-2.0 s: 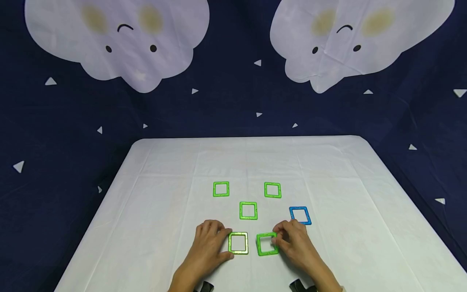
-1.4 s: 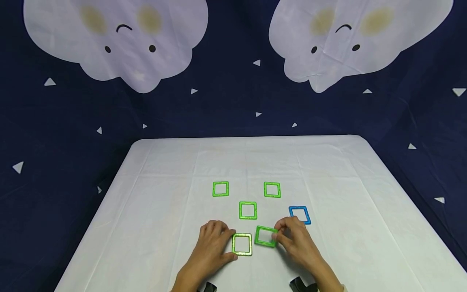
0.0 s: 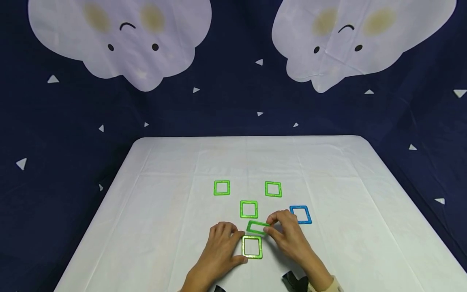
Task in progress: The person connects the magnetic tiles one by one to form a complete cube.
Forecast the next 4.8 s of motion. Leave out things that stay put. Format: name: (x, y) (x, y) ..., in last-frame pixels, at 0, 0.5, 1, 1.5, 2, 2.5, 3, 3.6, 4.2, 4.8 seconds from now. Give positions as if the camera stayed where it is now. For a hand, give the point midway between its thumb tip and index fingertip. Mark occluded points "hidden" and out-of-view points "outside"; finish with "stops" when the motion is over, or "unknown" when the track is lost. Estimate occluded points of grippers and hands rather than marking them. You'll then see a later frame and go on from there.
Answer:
left hand: (247, 247) (244, 247) (244, 247) (244, 247) (244, 249) (243, 249) (240, 236) (247, 226) stops

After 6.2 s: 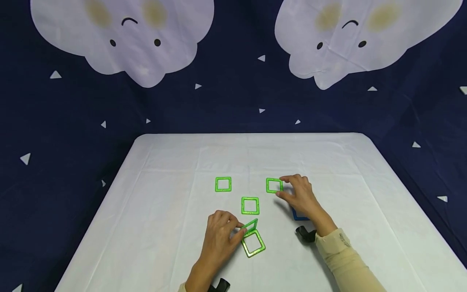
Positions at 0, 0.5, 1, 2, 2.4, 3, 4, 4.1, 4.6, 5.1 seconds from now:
green square magnetic tile: (274, 186) (274, 186) (274, 186) (275, 186) (276, 186) (277, 187) (273, 186) (274, 187) (274, 194) (271, 205)
right hand: (280, 187) (277, 184) (278, 185) (280, 184) (281, 183) (282, 181) (282, 186) (282, 187) (283, 197) (281, 210)

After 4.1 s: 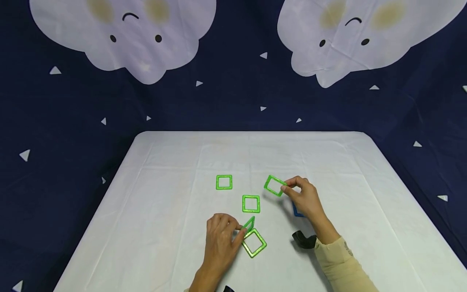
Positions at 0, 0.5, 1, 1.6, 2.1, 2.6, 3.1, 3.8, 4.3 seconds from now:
green square magnetic tile: (275, 186) (275, 193) (273, 203) (268, 217) (266, 225) (264, 229) stops
left hand: (244, 231) (245, 231) (244, 234) (243, 234) (244, 233) (244, 233) (244, 234) (242, 229) (245, 220)
right hand: (284, 186) (284, 195) (282, 209) (277, 224) (276, 233) (272, 236) (270, 239) (271, 237) (269, 232)

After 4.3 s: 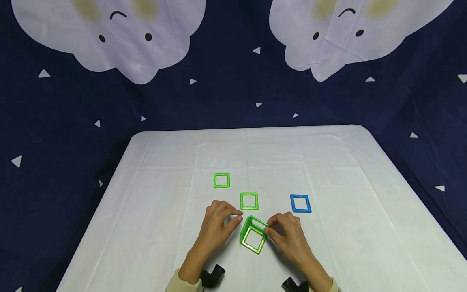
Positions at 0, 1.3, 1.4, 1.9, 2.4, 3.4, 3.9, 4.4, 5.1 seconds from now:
green square magnetic tile: (246, 230) (242, 236) (242, 237) (242, 239) (243, 242) stops
green square magnetic tile: (259, 225) (251, 223) (251, 222) (246, 222) stops
left hand: (243, 218) (246, 220) (245, 220) (239, 223) stops
right hand: (267, 229) (266, 219) (268, 217) (266, 198) (258, 195) (254, 198) (256, 197) (260, 195) (265, 197)

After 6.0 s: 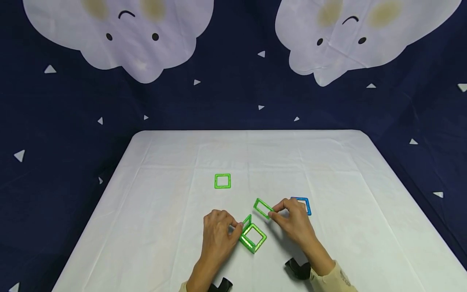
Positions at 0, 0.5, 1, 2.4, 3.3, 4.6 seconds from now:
green square magnetic tile: (264, 208) (265, 218) (263, 223) (262, 224) (262, 223) (259, 220)
left hand: (240, 227) (240, 227) (240, 227) (244, 227) (244, 227) (251, 214)
right hand: (273, 215) (274, 224) (271, 229) (269, 230) (269, 229) (265, 221)

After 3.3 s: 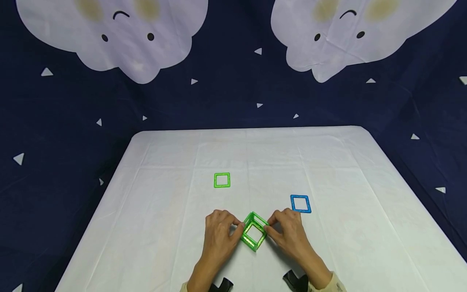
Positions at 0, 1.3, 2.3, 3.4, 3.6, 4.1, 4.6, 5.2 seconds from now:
green square magnetic tile: (247, 221) (246, 226) (243, 229) (242, 232) stops
green square magnetic tile: (260, 222) (257, 219) (253, 219) (248, 218) stops
left hand: (242, 226) (250, 213) (247, 216) (242, 219) (242, 219) (247, 228) stops
right hand: (268, 228) (264, 219) (265, 213) (249, 175) (239, 174) (229, 176) stops

